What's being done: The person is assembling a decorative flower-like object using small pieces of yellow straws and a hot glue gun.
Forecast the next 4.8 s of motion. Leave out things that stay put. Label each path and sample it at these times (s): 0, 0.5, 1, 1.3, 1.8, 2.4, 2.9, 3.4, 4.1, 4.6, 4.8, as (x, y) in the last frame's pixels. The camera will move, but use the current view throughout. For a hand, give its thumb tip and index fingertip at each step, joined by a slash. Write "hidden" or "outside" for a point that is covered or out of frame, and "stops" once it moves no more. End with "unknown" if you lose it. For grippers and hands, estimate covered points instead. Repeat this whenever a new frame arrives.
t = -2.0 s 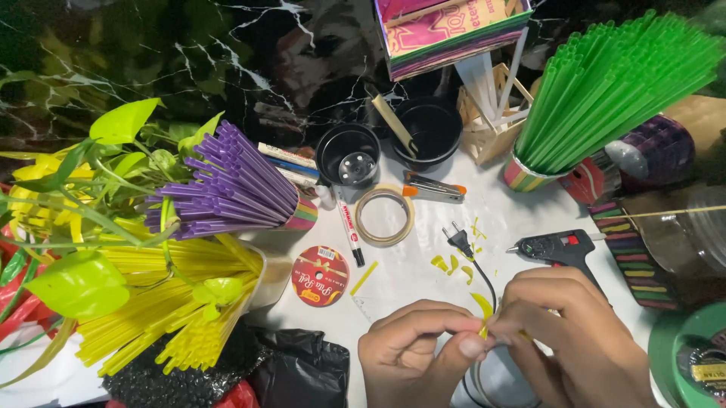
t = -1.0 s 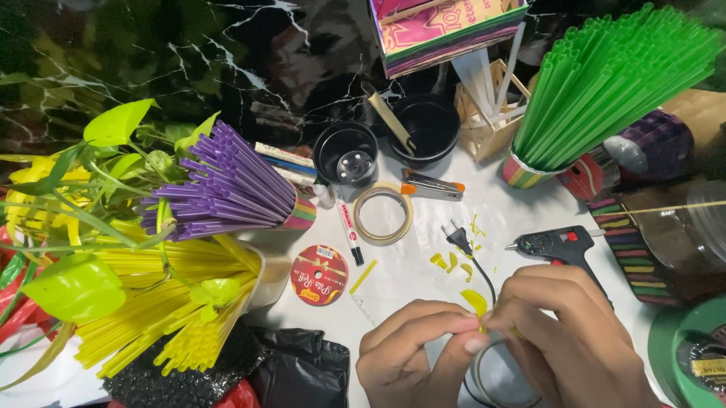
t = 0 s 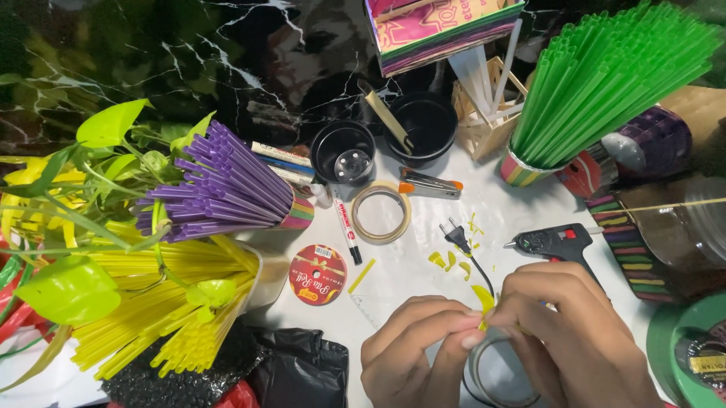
yellow straw petal piece: (484, 309) (483, 309) (473, 311) (478, 312) (476, 311) (481, 335) (476, 327) (473, 328) (481, 312) (491, 305) (488, 302)
left hand: (477, 325)/(475, 315) (475, 324)/(474, 316) (475, 327)/(465, 314) (478, 323)/(469, 316) (476, 321)/(468, 314) (475, 332)/(480, 317) (473, 336)/(470, 329) (480, 344)/(477, 340) (479, 323)/(485, 330) (484, 305)/(501, 327) (479, 298)/(500, 308)
right hand: (506, 316)/(491, 316) (504, 331)/(482, 322) (501, 316)/(485, 311) (508, 328)/(489, 317) (511, 346)/(490, 326) (495, 338)/(492, 329) (501, 331)/(485, 325) (507, 328)/(479, 329) (495, 313)/(484, 307) (494, 305)/(491, 306) (497, 301)/(485, 290)

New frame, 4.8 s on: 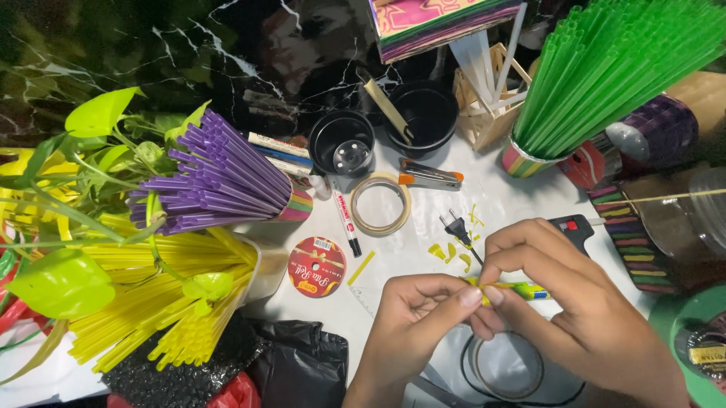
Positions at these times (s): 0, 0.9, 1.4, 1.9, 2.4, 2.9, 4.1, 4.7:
yellow straw petal piece: (488, 296) (387, 256) (465, 290) (485, 290) (480, 294) (481, 283) (480, 288) (491, 332)
left hand: (479, 291)/(500, 302) (394, 271)/(395, 281) (460, 300)/(458, 305) (481, 300)/(484, 304) (478, 303)/(485, 306) (476, 290)/(478, 298) (478, 297)/(479, 303) (487, 343)/(488, 334)
right hand: (497, 295)/(485, 283) (481, 276)/(492, 236) (474, 306)/(462, 293) (492, 306)/(474, 292) (480, 313)/(469, 296) (492, 299)/(481, 287) (491, 304)/(475, 292) (504, 333)/(512, 306)

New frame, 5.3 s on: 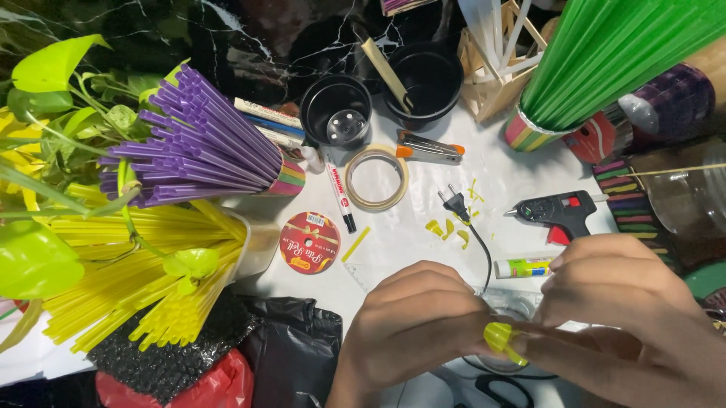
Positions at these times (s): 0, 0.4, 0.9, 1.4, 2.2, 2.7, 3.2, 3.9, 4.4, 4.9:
yellow straw petal piece: (501, 341) (501, 342) (498, 341) (504, 335) (500, 313) (496, 300) (510, 286) (513, 304) (507, 312) (503, 340)
left hand: (498, 341)/(486, 324) (493, 331)/(496, 322) (487, 339)/(488, 322) (488, 336)/(489, 320) (486, 316)/(491, 300) (481, 305)/(483, 290) (495, 306)/(501, 303) (520, 328)/(501, 300) (503, 329)/(505, 316) (497, 333)/(473, 291)
right hand: (514, 341)/(539, 310) (513, 341)/(538, 304) (493, 340)/(544, 336) (512, 338)/(536, 300) (510, 321)/(513, 277) (510, 314)/(501, 294) (513, 302)/(518, 292) (512, 311)/(502, 325) (508, 303)/(495, 317) (511, 312)/(500, 336)

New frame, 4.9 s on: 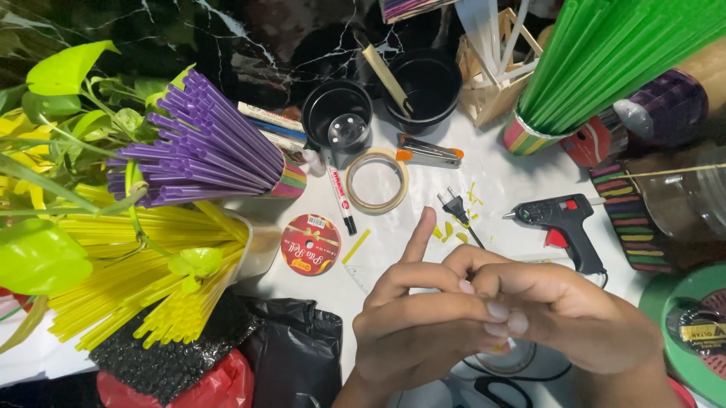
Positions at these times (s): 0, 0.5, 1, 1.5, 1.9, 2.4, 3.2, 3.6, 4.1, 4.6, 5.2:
yellow straw petal piece: (498, 338) (489, 333) (478, 328) (476, 331) (454, 314) (456, 319) (446, 311) (441, 307) (461, 332) (481, 358) (483, 298)
left hand: (493, 332)/(469, 290) (495, 326)/(478, 297) (482, 325)/(481, 303) (474, 327)/(468, 317) (461, 318)/(465, 317) (467, 327)/(466, 317) (476, 344)/(478, 346) (442, 356)/(468, 345) (482, 342)/(491, 347) (486, 371)/(486, 326) (454, 301)/(450, 287)
right hand: (505, 309)/(495, 333) (487, 300)/(474, 318) (506, 307)/(514, 304) (475, 321)/(510, 314) (472, 303)/(485, 270) (481, 305)/(499, 279) (504, 346)/(494, 327) (515, 330)/(500, 310) (480, 327)/(480, 307) (491, 348)/(472, 326) (505, 293)/(483, 276)

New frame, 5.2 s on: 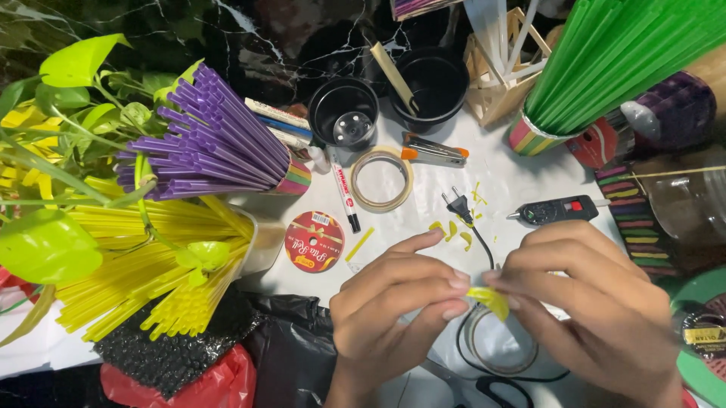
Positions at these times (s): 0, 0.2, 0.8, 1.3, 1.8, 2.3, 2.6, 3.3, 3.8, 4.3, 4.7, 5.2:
yellow straw petal piece: (489, 298) (491, 295) (495, 282) (492, 300) (495, 310) (512, 296) (530, 299) (519, 283) (483, 270) (485, 265) (472, 255) (470, 253)
left hand: (461, 300)/(457, 287) (473, 293)/(464, 286) (478, 284)/(463, 264) (474, 290)/(464, 278) (480, 301)/(472, 287) (505, 311)/(490, 292) (543, 340)/(509, 315) (516, 293)/(507, 289) (481, 292)/(467, 276) (502, 283)/(485, 279) (487, 271)/(475, 274) (488, 276)/(479, 268)
right hand: (510, 294)/(489, 277) (505, 287)/(501, 267) (507, 281)/(518, 257) (512, 302)/(497, 286) (514, 302)/(501, 294) (516, 260)/(493, 289) (508, 257)/(512, 306) (485, 271)/(478, 307) (495, 274)/(502, 227) (494, 275)/(495, 267) (516, 287)/(522, 286) (496, 297)/(495, 285)

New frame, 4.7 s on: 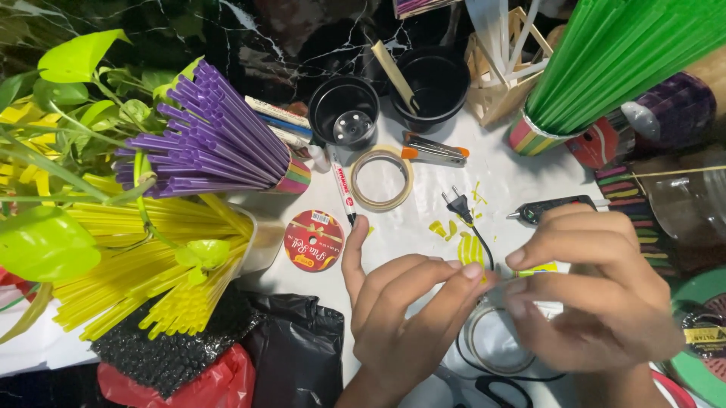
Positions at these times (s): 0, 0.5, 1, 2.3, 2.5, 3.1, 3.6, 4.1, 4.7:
yellow straw petal piece: (472, 254) (469, 251) (447, 267) (482, 279) (483, 284) (481, 273) (484, 261) (482, 248) (477, 254)
left hand: (486, 269)/(474, 273) (487, 275)/(478, 267) (436, 253)/(437, 248) (485, 277)/(480, 262) (484, 279)/(482, 263) (442, 252)/(471, 255) (473, 283)/(467, 258) (476, 256)/(471, 252) (466, 255)/(461, 251)
right hand: (515, 286)/(521, 285) (495, 296)/(494, 284) (479, 266)/(489, 244) (508, 278)/(499, 264) (506, 285)/(501, 271) (492, 297)/(498, 292) (475, 290)/(488, 262) (471, 278)/(489, 252) (464, 287)/(478, 251)

